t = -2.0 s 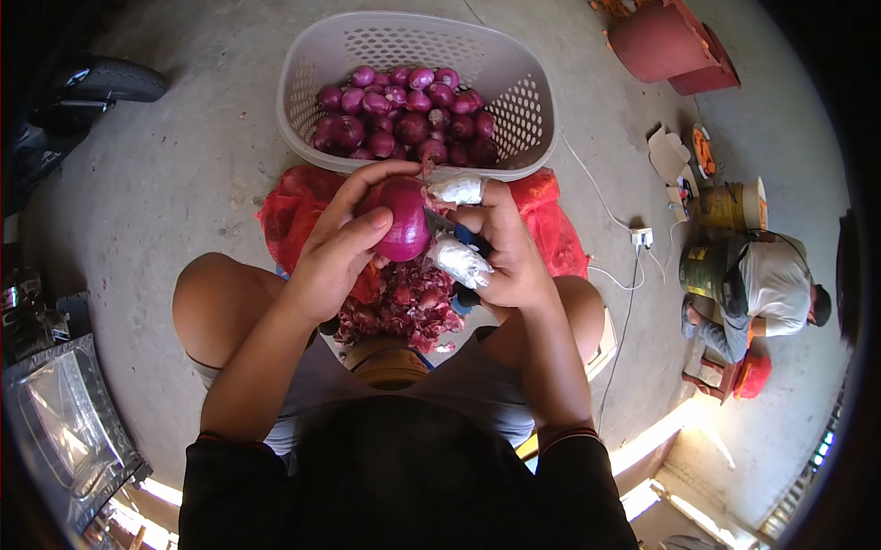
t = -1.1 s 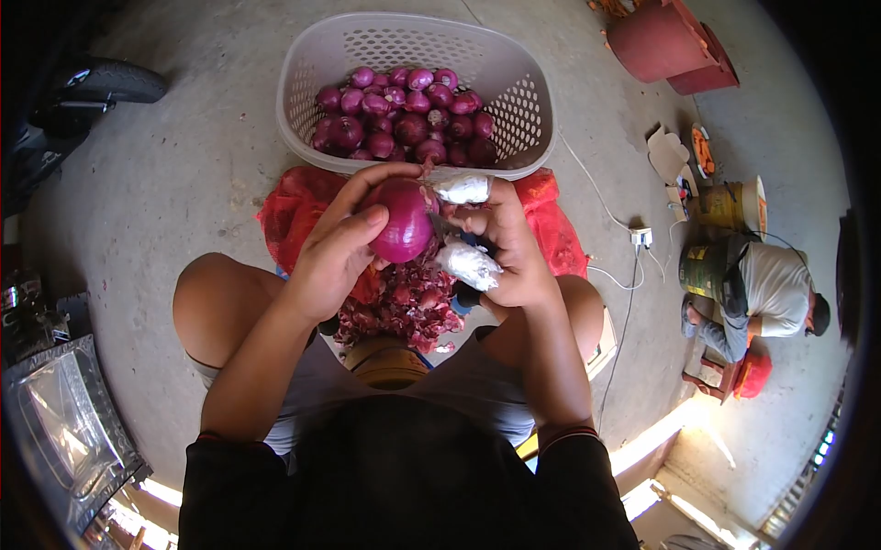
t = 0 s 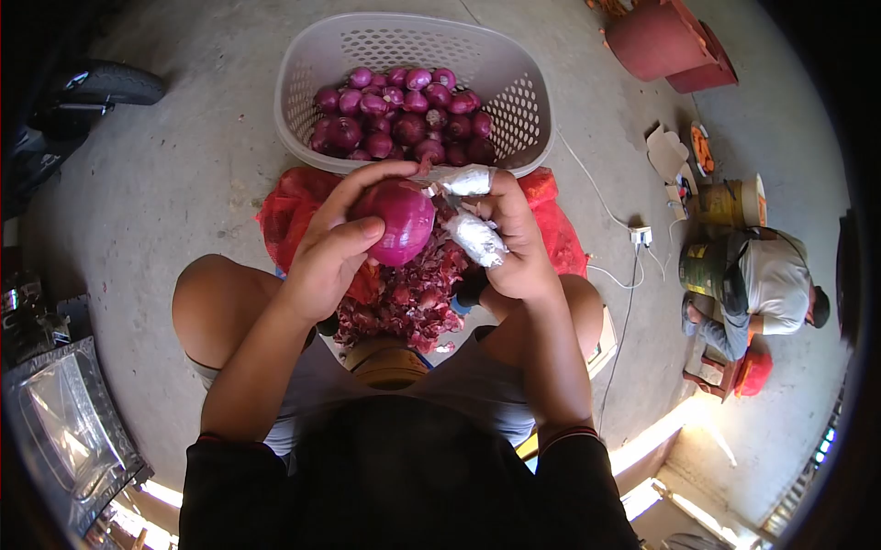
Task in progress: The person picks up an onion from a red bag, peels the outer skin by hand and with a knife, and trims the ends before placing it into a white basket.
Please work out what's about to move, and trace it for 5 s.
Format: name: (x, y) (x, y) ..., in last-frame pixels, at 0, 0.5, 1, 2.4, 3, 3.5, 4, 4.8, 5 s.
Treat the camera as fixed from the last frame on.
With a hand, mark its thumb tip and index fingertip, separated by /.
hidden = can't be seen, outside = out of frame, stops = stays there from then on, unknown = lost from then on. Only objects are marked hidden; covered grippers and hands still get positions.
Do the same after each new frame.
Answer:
small knife with dark blue handle: (461, 210) (454, 230) (452, 219) (469, 217) (456, 220) (464, 224) (454, 224) (449, 225) (452, 216)
left hand: (378, 224)/(405, 163) (411, 247)/(392, 160) (413, 247)/(399, 171) (407, 246)/(389, 162) (410, 251)/(396, 167) (380, 234)/(396, 156) (376, 230)/(398, 158) (368, 238)/(398, 161) (373, 240)/(403, 162)
right hand: (447, 236)/(454, 181) (442, 255)/(453, 178) (448, 241)/(444, 186) (451, 245)/(464, 176) (440, 243)/(442, 176) (447, 249)/(455, 173) (440, 241)/(449, 184) (435, 246)/(439, 186) (432, 232)/(448, 170)

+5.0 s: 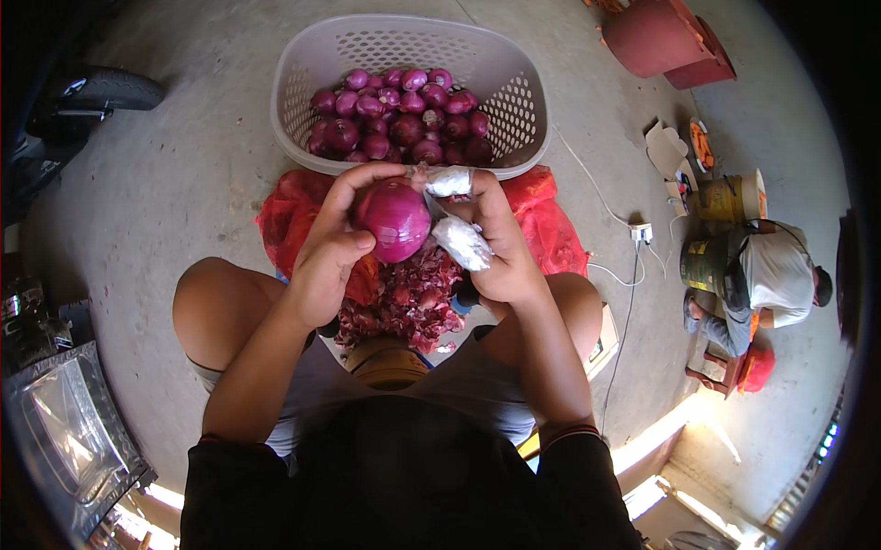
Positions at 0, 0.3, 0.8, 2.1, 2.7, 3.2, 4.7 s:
small knife with dark blue handle: (445, 216) (444, 228) (445, 233) (460, 211) (446, 227) (443, 224) (485, 176)
left hand: (366, 242)/(395, 164) (362, 240)/(392, 162) (364, 242)/(394, 164) (378, 230)/(389, 162) (412, 257)/(384, 163) (409, 248)/(390, 171) (390, 254)/(367, 162)
right hand: (425, 233)/(440, 171) (429, 249)/(438, 186) (430, 248)/(440, 182) (450, 234)/(458, 186) (435, 251)/(454, 185) (434, 240)/(437, 186) (491, 182)/(489, 141)

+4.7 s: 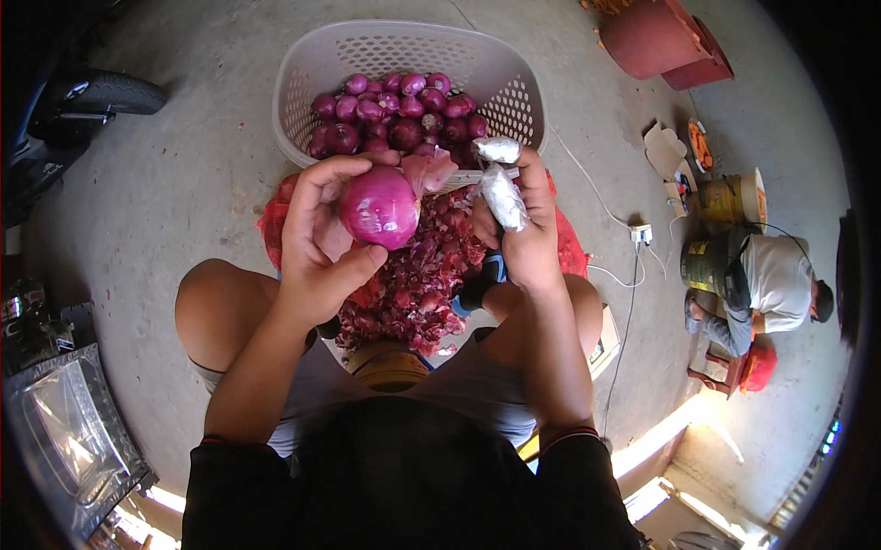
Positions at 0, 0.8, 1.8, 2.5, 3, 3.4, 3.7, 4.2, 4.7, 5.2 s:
large red onion: (380, 208) (386, 211) (351, 180) (355, 181) (370, 181) (361, 171) (372, 150) hidden hidden hidden
small knife with dark blue handle: (480, 176) (435, 224) (474, 227) (457, 237) (428, 198) (430, 231) (437, 225) (457, 204) (460, 195) (445, 208)
red mesh bag: (277, 223) (277, 223) (277, 223) (277, 223) (277, 223) (277, 223) (277, 223) (277, 223) (277, 223) (323, 228)
left hand: (388, 251)/(366, 162) (389, 254)/(374, 159) (321, 172)/(351, 148) (339, 168)/(350, 152) (378, 175)/(364, 150) (377, 168)/(359, 142) (395, 147)/(371, 124) (411, 158)/(405, 145) (426, 217)/(428, 220) (320, 239)/(313, 237)
right hand: (486, 181)/(484, 142) (423, 245)/(431, 187) (472, 240)/(482, 191) (461, 254)/(457, 211) (421, 210)/(434, 160) (429, 250)/(429, 217) (436, 245)/(440, 204) (446, 224)/(463, 173) (455, 216)/(471, 173) (442, 223)/(451, 195)

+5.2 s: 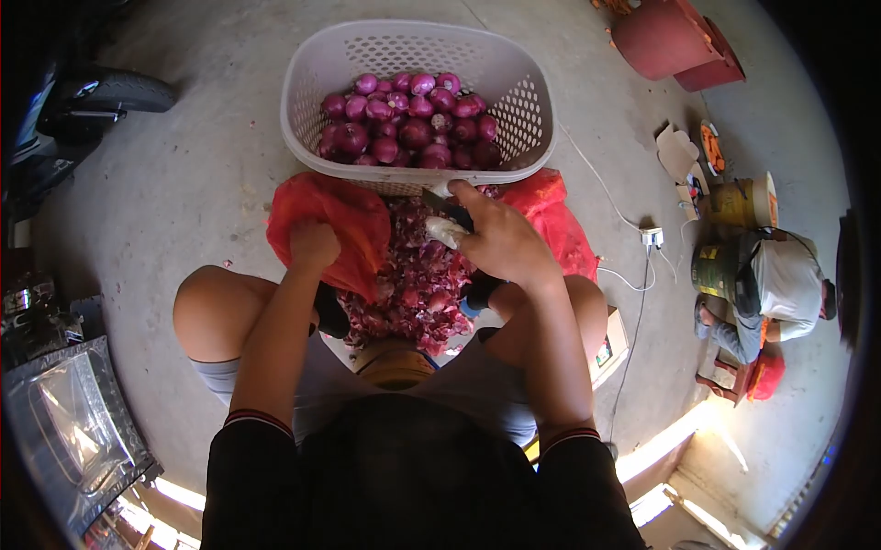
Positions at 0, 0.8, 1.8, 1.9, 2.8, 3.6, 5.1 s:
small knife with dark blue handle: (449, 209) (439, 214) (440, 213) (440, 205) (435, 196) (441, 206) (432, 202)
small red onion with papery skin: hidden hidden (334, 198) (349, 193) (385, 172) (381, 169) (396, 181)
red mesh bag: (330, 227) (318, 234) (281, 223) stops
left hand: (328, 238)/(322, 235) (291, 239)/(281, 233) (342, 218)/(350, 183) (358, 212)/(365, 166) (391, 197)/(386, 144) (386, 201)/(370, 134) (408, 218)/(382, 143)
right hand: (446, 223)/(456, 196) (445, 235)/(442, 193) (440, 238)/(443, 196) (439, 234)/(441, 192) (449, 224)/(444, 176) (453, 235)/(440, 194) (441, 218)/(452, 162)

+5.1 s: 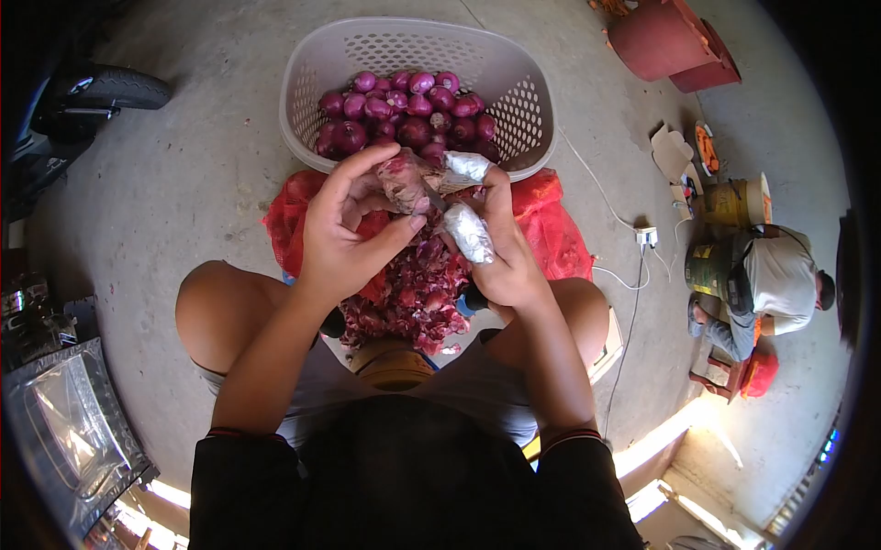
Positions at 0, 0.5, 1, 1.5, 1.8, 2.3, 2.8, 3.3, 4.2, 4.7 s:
small knife with dark blue handle: (440, 205) (437, 224) (463, 202) (456, 202) (463, 194) (463, 197) (439, 214) (435, 221) (444, 217) (443, 221)
small red onion with papery skin: (406, 183) (410, 200) (420, 213) (412, 199) (414, 196) (405, 187) (404, 175) (397, 186) (403, 186) (402, 191)
left hand: (418, 221)/(393, 144) (407, 234)/(399, 152) (400, 244)/(417, 161) (413, 223)/(415, 154) (394, 212)/(408, 157) (398, 202)/(397, 147) (387, 185)/(387, 146) (356, 176)/(386, 165) (367, 180)/(394, 155) (370, 195)/(397, 165)
right hand: (449, 221)/(461, 164) (439, 237)/(445, 182) (458, 229)/(457, 186) (448, 224)/(449, 182) (457, 216)/(457, 179) (454, 226)/(455, 172) (446, 231)/(445, 181) (442, 236)/(437, 186) (457, 237)/(445, 196) (452, 244)/(453, 179)

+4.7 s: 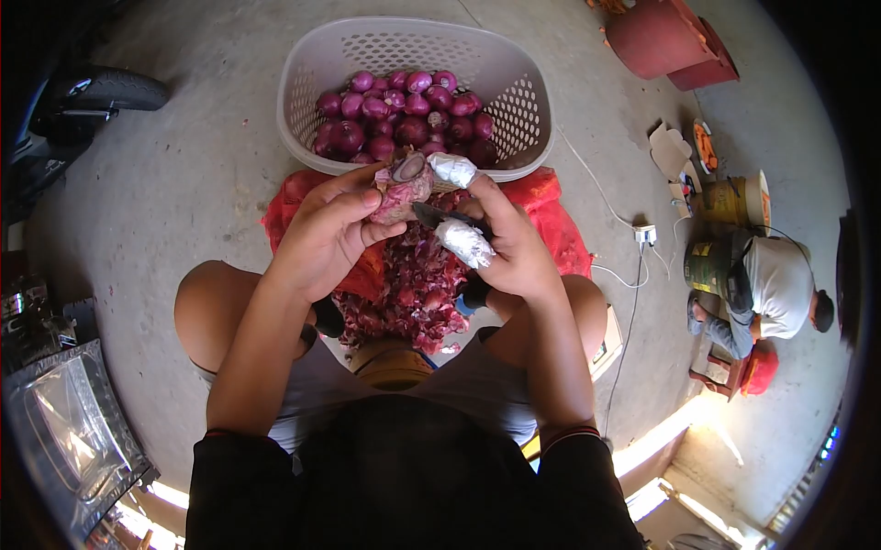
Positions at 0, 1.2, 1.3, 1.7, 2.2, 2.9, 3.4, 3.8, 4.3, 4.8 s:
small knife with dark blue handle: (440, 219) (440, 208) (432, 207) (439, 195) (430, 210) (432, 205) (436, 194) (450, 196) (430, 209) (428, 209)
small red onion with papery skin: (399, 188) (386, 170) (389, 174) (394, 181) (392, 186) (393, 187) (383, 184) (382, 175) (392, 181) (398, 185)
left hand: (366, 193)/(394, 163) (386, 195)/(368, 139) (396, 204)/(372, 145) (399, 211)/(369, 153) (397, 214)/(372, 153) (402, 217)/(371, 153) (382, 207)/(367, 146) (377, 199)/(364, 139) (388, 206)/(370, 151) (388, 215)/(373, 161)
right hand: (450, 241)/(450, 177) (440, 227)/(456, 154) (433, 224)/(451, 156) (437, 217)/(427, 171) (430, 223)/(429, 168) (431, 216)/(427, 171) (434, 211)/(426, 171) (444, 215)/(436, 157) (426, 221)/(426, 161) (428, 228)/(431, 170)

